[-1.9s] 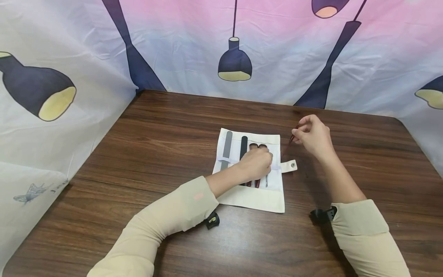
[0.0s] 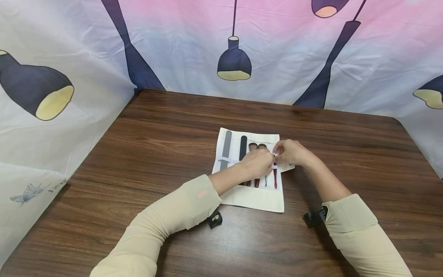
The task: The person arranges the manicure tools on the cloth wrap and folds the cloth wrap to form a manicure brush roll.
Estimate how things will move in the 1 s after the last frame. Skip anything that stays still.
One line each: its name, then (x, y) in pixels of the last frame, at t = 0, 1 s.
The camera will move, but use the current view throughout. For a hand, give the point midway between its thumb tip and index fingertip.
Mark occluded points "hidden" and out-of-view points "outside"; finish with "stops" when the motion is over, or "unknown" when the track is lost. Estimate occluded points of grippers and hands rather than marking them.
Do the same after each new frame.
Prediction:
left hand: (263, 169) (219, 124)
right hand: (270, 157) (278, 205)

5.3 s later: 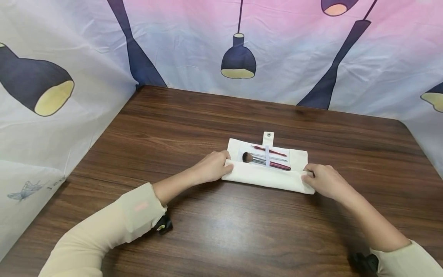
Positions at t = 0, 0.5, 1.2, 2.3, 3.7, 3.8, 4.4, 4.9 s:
white cloth tool wrap: (267, 167) (268, 167) (267, 167) (267, 172) (266, 189) stops
left hand: (225, 163) (229, 168) (227, 175) (228, 179) (225, 173) (225, 173) (250, 186) (250, 188)
right hand: (298, 177) (298, 175) (293, 188) (294, 188) (293, 186) (293, 186) (293, 184) (272, 169)

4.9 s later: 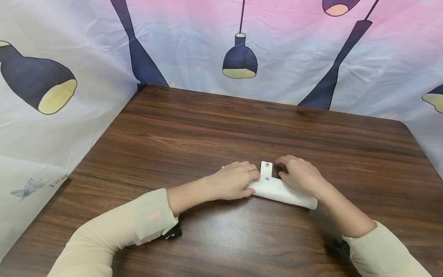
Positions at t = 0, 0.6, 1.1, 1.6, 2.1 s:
right hand: (273, 168) (264, 167) (262, 182) (261, 187) (261, 188)

